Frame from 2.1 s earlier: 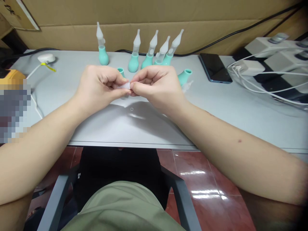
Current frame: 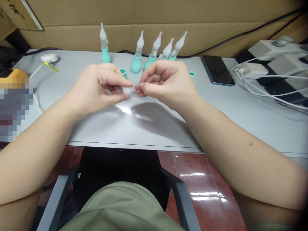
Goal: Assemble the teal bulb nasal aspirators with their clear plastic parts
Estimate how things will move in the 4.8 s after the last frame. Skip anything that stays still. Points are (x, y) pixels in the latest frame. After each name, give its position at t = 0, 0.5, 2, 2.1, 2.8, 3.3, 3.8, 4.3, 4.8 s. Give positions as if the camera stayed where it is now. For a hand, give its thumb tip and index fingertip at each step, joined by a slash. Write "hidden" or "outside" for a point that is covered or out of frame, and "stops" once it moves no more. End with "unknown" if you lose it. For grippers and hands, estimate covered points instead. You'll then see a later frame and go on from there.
translucent white nozzle tip: (128, 90) (127, 106) (132, 98) stops
small white valve plug: (137, 87) (133, 104) (133, 107) stops
clear plastic chamber: hidden hidden hidden hidden (183, 94) (182, 95) (175, 94) (171, 93) (170, 88)
left hand: (127, 99)/(133, 93) (122, 108)/(130, 112) (128, 98)/(126, 86) (129, 98)/(127, 87) (134, 79)/(128, 74) (167, 86)/(175, 87) (157, 74)/(156, 74) (145, 62)/(146, 60) (143, 68)/(145, 65)
right hand: (135, 89)/(141, 84) (135, 106)/(135, 106) (134, 92)/(126, 75) (135, 93)/(127, 72) (196, 81)/(202, 78) (181, 99)/(176, 92) (171, 100)/(166, 94) (171, 99)/(164, 91) (173, 97)/(164, 74)

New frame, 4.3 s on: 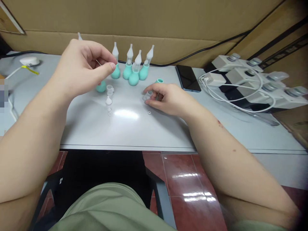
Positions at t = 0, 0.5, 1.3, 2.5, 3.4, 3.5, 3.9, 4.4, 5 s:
translucent white nozzle tip: hidden hidden hidden (163, 93) (149, 102) stops
open teal bulb: (158, 83) (158, 83) (158, 83) (158, 83) (158, 83) (158, 83) (157, 87) (163, 87) (165, 85)
left hand: (116, 70)/(117, 68) (115, 75)/(117, 72) (117, 72)/(117, 73) (117, 75)/(120, 76) (116, 67)/(116, 68) (115, 68)/(116, 69) (131, 77)/(129, 57) (96, 86)/(102, 74) (99, 61)/(105, 57)
right hand: (147, 102)/(142, 96) (149, 101)/(142, 80) (156, 108)/(151, 108) (163, 98)/(168, 93) (152, 105)/(164, 96) (160, 98)/(176, 90) (159, 88)/(156, 83) (165, 89)/(163, 83) (157, 99)/(171, 107)

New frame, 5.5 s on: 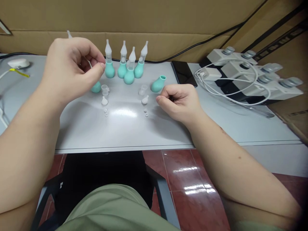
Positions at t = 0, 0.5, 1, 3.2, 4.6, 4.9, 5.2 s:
translucent white nozzle tip: (145, 100) (145, 100) (150, 98) (137, 98) (134, 98) stops
small white valve plug: (145, 110) (145, 110) hidden (140, 95) (137, 96) hidden hidden
left hand: (99, 71)/(102, 68) (101, 72)/(103, 70) (128, 95)/(148, 76) (142, 100)/(141, 99) (137, 100)/(137, 99) (140, 100)/(136, 101) (141, 99)/(135, 101)
right hand: (158, 99)/(169, 106) (148, 99)/(145, 96) (145, 98)/(149, 87) (137, 98)/(138, 92) (131, 98)/(137, 97) (128, 96)/(136, 96) (127, 97)/(137, 96)

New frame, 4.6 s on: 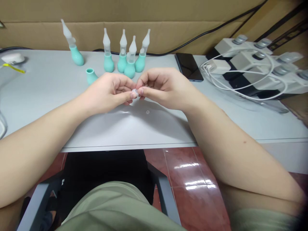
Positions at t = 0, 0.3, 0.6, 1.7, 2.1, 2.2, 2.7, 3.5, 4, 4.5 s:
translucent white nozzle tip: (135, 94) (134, 94) (132, 94) (133, 92) (132, 92) (133, 91) (133, 89) (133, 88) stops
left hand: (138, 96)/(138, 95) (141, 96)/(137, 97) (142, 95)/(136, 97) (139, 96)/(137, 90) stops
right hand: (131, 94)/(138, 93) (128, 92)/(137, 92) (126, 93)/(137, 92) (131, 94)/(138, 93) (129, 95)/(138, 91) (128, 95)/(139, 90) (135, 88)/(137, 93) (128, 87)/(136, 90) (127, 86)/(135, 90) (131, 92)/(139, 88)

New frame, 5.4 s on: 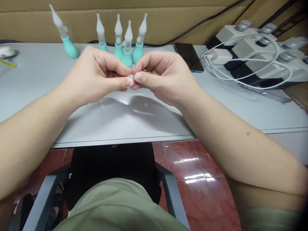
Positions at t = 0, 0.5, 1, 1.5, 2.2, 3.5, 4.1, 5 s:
left hand: (136, 86)/(135, 82) (135, 84)/(134, 74) (133, 82)/(131, 74) (133, 83)/(132, 73) (133, 85)/(131, 74) (135, 87)/(135, 77) (137, 87)/(137, 77) (132, 81)/(130, 70)
right hand: (128, 83)/(136, 77) (127, 75)/(136, 81) (126, 75)/(136, 79) (128, 72)/(135, 77) (129, 81)/(137, 79) (129, 85)/(142, 78) (130, 85)/(143, 78) (149, 46)/(157, 56)

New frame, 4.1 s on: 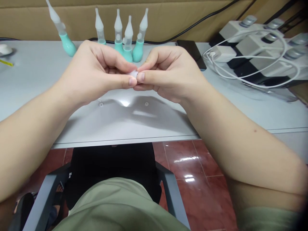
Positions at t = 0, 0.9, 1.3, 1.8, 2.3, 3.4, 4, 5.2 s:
translucent white nozzle tip: (134, 75) (126, 73) (127, 74) (131, 77) (156, 51) (148, 62) (141, 70) hidden
clear plastic chamber: hidden (142, 75) (142, 75) (142, 75) (142, 75) (133, 75) (132, 78) (134, 86)
tiny white ring: (146, 103) (146, 103) (146, 103) (146, 103) (146, 103) (146, 103) (146, 103) (139, 78)
left hand: (137, 86)/(137, 75) (131, 79)/(129, 69) (128, 82)/(132, 69) (137, 83)/(132, 65) (130, 77)/(132, 65) (136, 90)/(140, 79) (132, 88)/(140, 74) (141, 98)/(141, 94)
right hand: (129, 84)/(143, 76) (149, 42)/(158, 53) (148, 52)/(145, 53) (126, 82)/(135, 79) (147, 62)/(153, 53) (134, 75)/(140, 64) (141, 81)/(135, 72) (136, 84)/(138, 77)

